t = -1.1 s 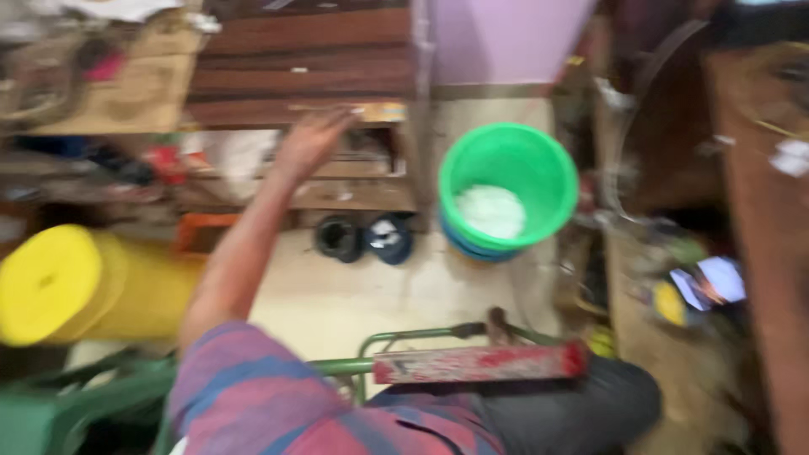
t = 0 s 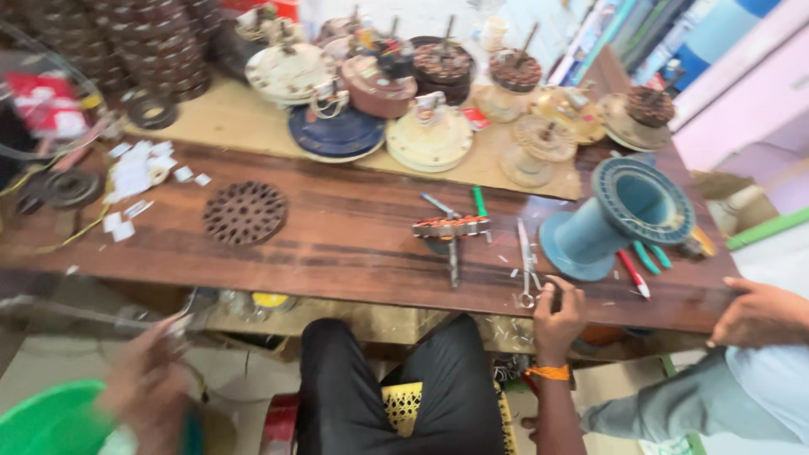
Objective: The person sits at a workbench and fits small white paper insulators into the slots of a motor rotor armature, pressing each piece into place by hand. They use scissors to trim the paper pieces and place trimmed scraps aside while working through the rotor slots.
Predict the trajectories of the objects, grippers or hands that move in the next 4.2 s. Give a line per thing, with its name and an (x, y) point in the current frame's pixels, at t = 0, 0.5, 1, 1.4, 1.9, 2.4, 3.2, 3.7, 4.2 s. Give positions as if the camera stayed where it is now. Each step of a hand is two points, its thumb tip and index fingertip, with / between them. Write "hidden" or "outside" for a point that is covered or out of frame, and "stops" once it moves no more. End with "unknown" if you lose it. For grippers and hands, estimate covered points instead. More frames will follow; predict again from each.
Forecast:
metal scissors: (526, 265) (526, 265) (526, 265) (526, 265) (526, 265) (526, 265) (540, 305) (477, 381) (465, 377)
small white paper insulator: hidden (354, 253) (348, 237) (365, 257) stops
small white paper insulator: hidden hidden hidden hidden hidden (371, 298) (419, 333) (461, 334) (453, 340)
left hand: (164, 344)/(164, 315) (353, 248)/(339, 230) (329, 245)/(333, 217) (335, 235)/(332, 222) (354, 282)/(340, 252) (367, 316)/(366, 293) (414, 333)/(416, 324) (456, 327)/(457, 326) (450, 331)/(448, 332)
right hand: (551, 279)/(552, 271) (539, 290)/(540, 283) (534, 295)/(537, 287) (541, 296)/(542, 289) (552, 301)/(552, 291) (551, 299)/(548, 287) (547, 349)/(558, 314) (480, 449)/(463, 410) outside/(445, 421)

